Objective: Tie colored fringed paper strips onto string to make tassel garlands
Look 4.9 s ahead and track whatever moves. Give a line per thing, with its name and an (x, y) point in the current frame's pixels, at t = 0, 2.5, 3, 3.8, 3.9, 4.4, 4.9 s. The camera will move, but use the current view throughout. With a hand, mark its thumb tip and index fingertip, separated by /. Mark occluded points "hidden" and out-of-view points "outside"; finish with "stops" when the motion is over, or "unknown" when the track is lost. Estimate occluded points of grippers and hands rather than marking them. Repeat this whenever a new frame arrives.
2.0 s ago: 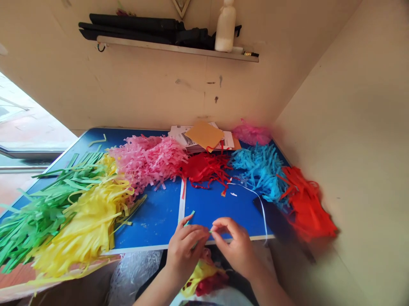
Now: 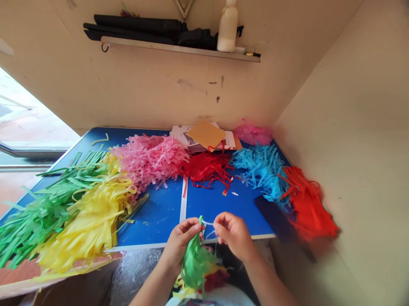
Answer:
white string: (210, 225) (252, 216) stops
green paper tassel: (195, 259) hidden (192, 269) stops
orange fringed paper strip: hidden hidden (204, 220) (202, 213) (195, 216) (164, 209) (206, 208)

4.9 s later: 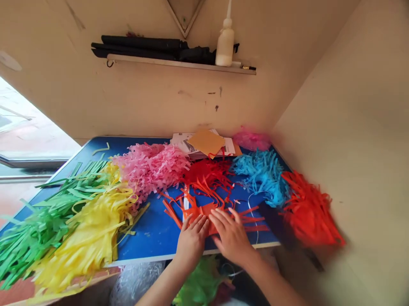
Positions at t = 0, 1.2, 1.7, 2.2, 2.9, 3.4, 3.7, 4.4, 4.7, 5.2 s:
left hand: (200, 231)/(211, 222) (193, 221)/(193, 222) (194, 214)/(190, 217) (196, 214)/(198, 213) (198, 221)/(197, 217) (195, 215)/(194, 220) (196, 213)/(193, 220) (200, 216)/(202, 219) (194, 219)/(195, 222) (197, 216)/(193, 221)
right hand: (222, 227)/(216, 215) (215, 217)/(218, 222) (214, 213)/(217, 217) (218, 209)/(220, 207) (216, 211)/(217, 214) (217, 207)/(219, 211) (216, 207)/(219, 210) (212, 213)/(211, 214) (219, 211)/(221, 214) (220, 209)/(221, 212)

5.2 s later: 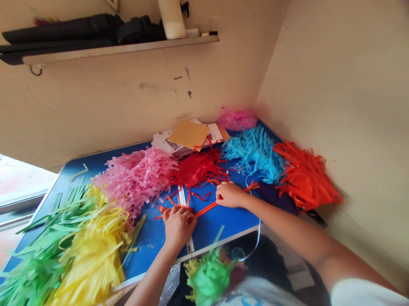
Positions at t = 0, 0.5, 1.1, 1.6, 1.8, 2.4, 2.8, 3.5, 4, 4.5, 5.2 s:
white string: (259, 229) (259, 229) (259, 229) (259, 229) (259, 229) (259, 229) (259, 229) (259, 229) (238, 216) (222, 206) (222, 206)
orange fringed paper strip: (206, 209) (205, 208) (206, 209) (204, 207) (206, 206) (204, 207) (219, 244) (216, 250) (173, 235) (203, 240) (201, 249)
left hand: (195, 214)/(193, 220) (196, 214)/(203, 215) (199, 209)/(200, 212) (197, 208)/(197, 211) (198, 208)/(201, 207) (198, 211)/(204, 210) (195, 230)/(201, 227) (203, 234)/(203, 229) (153, 222)/(154, 223) (201, 228)/(205, 227) (202, 235)/(205, 231)
right hand: (218, 200)/(219, 202) (213, 206)/(215, 205) (211, 206)/(213, 205) (213, 201)/(215, 202) (212, 200)/(213, 201) (207, 206)/(209, 207) (200, 232)/(203, 234) (198, 235)/(199, 233) (245, 172)/(243, 172) (207, 224)/(205, 226) (208, 227)/(205, 227)

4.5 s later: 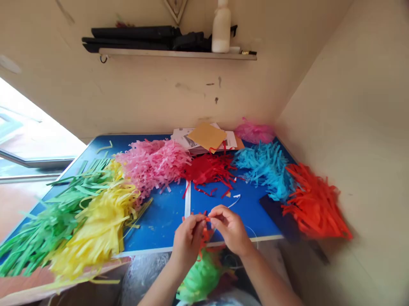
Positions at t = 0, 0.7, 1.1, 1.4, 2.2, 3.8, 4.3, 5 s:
white string: (235, 202) (235, 202) (235, 202) (235, 202) (235, 202) (220, 225) (249, 209) (263, 219)
orange fringed paper strip: (204, 231) (197, 239) (192, 232) (190, 233) (191, 223) (206, 240) (201, 251) (190, 277)
left hand: (204, 221)/(207, 221) (204, 227)/(207, 225) (204, 230)/(207, 226) (203, 230)/(205, 223) (206, 231)/(207, 234) (214, 235)/(215, 236) unknown
right hand: (212, 218)/(209, 219) (211, 222)/(208, 221) (209, 223)/(209, 226) (211, 223)/(210, 227) (211, 230)/(209, 233) (230, 215)/(230, 223) (282, 155)/(281, 159) (274, 168)/(278, 166)

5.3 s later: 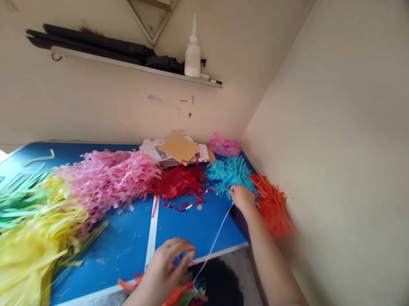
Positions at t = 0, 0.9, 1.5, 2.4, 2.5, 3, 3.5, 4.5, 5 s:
white string: (219, 233) (167, 270) (180, 262) (173, 265) (172, 272) (173, 270) (241, 228) stops
blue paper tassel: hidden (149, 285) (166, 264) (154, 277) (155, 278) (166, 279) (152, 266) (151, 295) (151, 295)
red fringed paper strip: hidden hidden hidden hidden hidden hidden (179, 180) (176, 180) (119, 151)
left hand: (194, 250)/(198, 250) (167, 241)/(165, 242) (173, 243)/(172, 239) (169, 243)/(170, 243) (171, 245)/(171, 247) (173, 252)/(174, 252) (184, 301)/(192, 300) (168, 177)/(170, 178) (97, 172)/(94, 163)
right hand: (231, 190)/(231, 190) (171, 234)/(170, 237) (177, 234)/(173, 235) (172, 242)/(171, 221) (172, 242)/(171, 224) (184, 227)/(183, 239) (201, 195)/(198, 194) (172, 194)/(171, 189) (171, 196)/(178, 184)

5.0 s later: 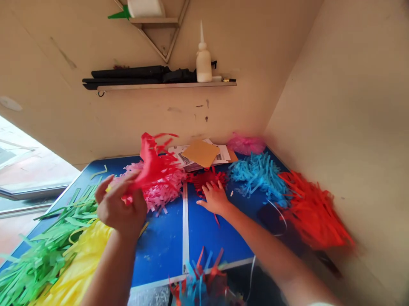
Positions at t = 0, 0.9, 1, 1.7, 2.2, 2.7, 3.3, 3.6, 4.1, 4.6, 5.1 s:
red fringed paper strip: (152, 164) (205, 227) (206, 229) (204, 231) (206, 230) (204, 229) (207, 226) (207, 226) (201, 225) (203, 225) (204, 221)
left hand: (138, 184)/(135, 176) (202, 246)/(208, 242) (206, 247)/(209, 246) (203, 253)/(195, 231) (200, 238)/(200, 242) (193, 227)/(192, 230) (195, 230)/(198, 229) (201, 236)/(201, 234) (195, 229)/(196, 232) (194, 223)/(192, 228) (200, 229)/(201, 226)
right hand: (198, 201)/(203, 189) (215, 245)/(209, 232) (213, 247)/(206, 242) (214, 240)/(212, 243) (216, 234)/(214, 235) (212, 220)/(214, 223) (215, 218)/(214, 215) (220, 231)/(212, 227) (210, 224)/(213, 223) (206, 216)/(214, 216) (210, 218)/(211, 220)

